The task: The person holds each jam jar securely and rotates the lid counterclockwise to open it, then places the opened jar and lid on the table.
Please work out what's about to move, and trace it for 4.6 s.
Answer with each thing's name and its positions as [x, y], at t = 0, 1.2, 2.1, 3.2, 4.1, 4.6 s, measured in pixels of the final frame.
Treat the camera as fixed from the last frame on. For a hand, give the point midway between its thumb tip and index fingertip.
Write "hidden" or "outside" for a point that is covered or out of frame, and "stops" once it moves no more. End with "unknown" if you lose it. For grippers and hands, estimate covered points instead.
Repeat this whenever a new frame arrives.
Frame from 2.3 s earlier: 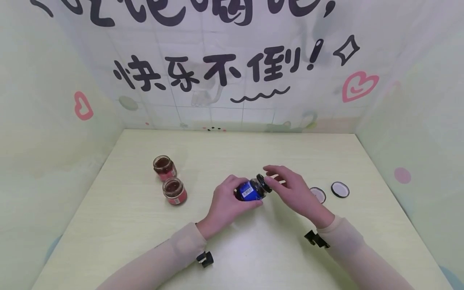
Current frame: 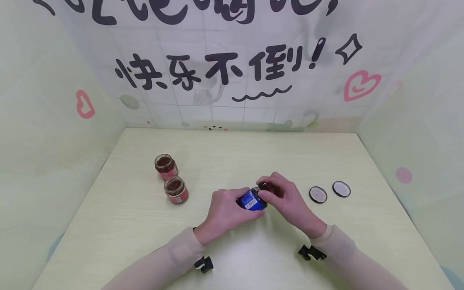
blue-labeled dark jam jar: [252, 200] [249, 201] [247, 202] [246, 206] stops
black jar lid with white inside: [263, 190] [262, 191] [262, 192] [261, 198] stops
right hand: [252, 189] [250, 190] [250, 187] [249, 194] [248, 197] [248, 199]

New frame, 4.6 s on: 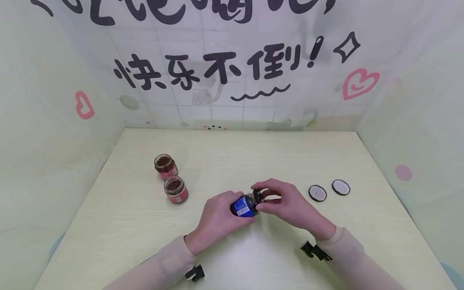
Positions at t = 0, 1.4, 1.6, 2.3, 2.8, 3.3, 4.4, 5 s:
blue-labeled dark jam jar: [244, 206] [245, 208] [245, 209] [245, 208] [243, 205] [244, 200] [220, 177] [213, 171]
black jar lid with white inside: [259, 198] [260, 200] [260, 201] [260, 201] [262, 196] [271, 191] [289, 184] [293, 184]
left hand: [244, 209] [244, 209] [243, 209] [243, 209] [242, 207] [241, 202] [218, 177] [211, 171]
right hand: [247, 198] [248, 197] [248, 197] [249, 200] [251, 196] [261, 190] [283, 188] [288, 188]

